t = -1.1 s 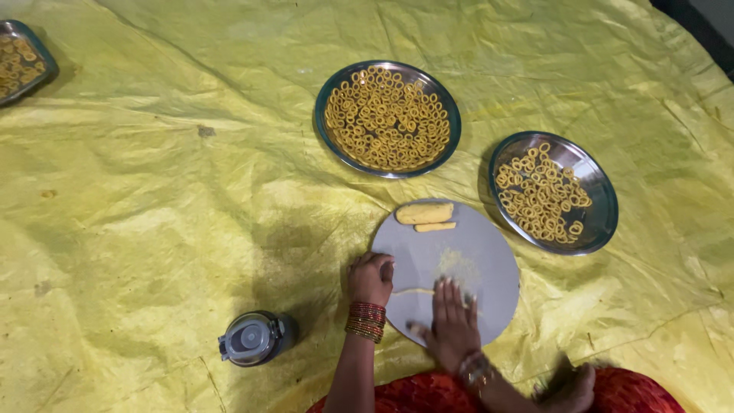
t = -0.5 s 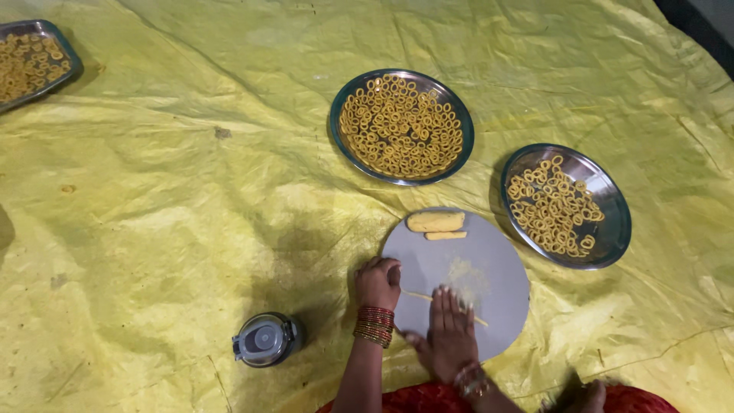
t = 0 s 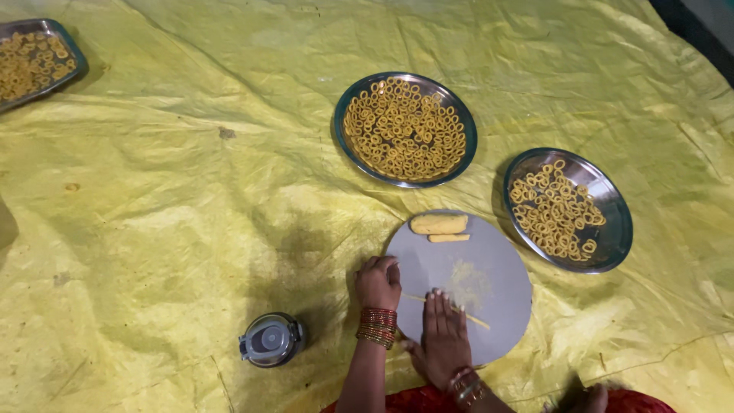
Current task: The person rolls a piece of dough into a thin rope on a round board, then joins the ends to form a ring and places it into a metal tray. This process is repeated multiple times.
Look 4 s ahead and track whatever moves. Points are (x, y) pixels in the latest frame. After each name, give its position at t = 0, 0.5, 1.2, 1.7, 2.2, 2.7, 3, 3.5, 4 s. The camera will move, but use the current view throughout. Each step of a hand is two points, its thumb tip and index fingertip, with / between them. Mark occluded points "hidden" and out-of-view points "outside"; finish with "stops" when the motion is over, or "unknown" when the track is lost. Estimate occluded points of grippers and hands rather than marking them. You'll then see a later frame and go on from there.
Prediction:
thin yellow dough rope: (447, 306) (448, 296) (446, 290) (446, 281) (447, 275) (449, 290) (448, 292) (449, 276) (450, 302)
left hand: (394, 268)/(395, 261) (394, 263)/(394, 255) (395, 265)/(393, 259) (394, 264)/(394, 258) (395, 265)/(396, 259) (395, 266)/(395, 261) (383, 264)/(384, 248) (385, 265)/(387, 254) (387, 267)/(390, 257)
right hand: (405, 339)/(436, 296) (403, 314)/(437, 274) (397, 321)/(426, 280) (402, 302)/(432, 263) (402, 288)/(434, 252) (400, 302)/(423, 260) (397, 311)/(421, 271) (401, 290)/(427, 253) (411, 307)/(441, 272)

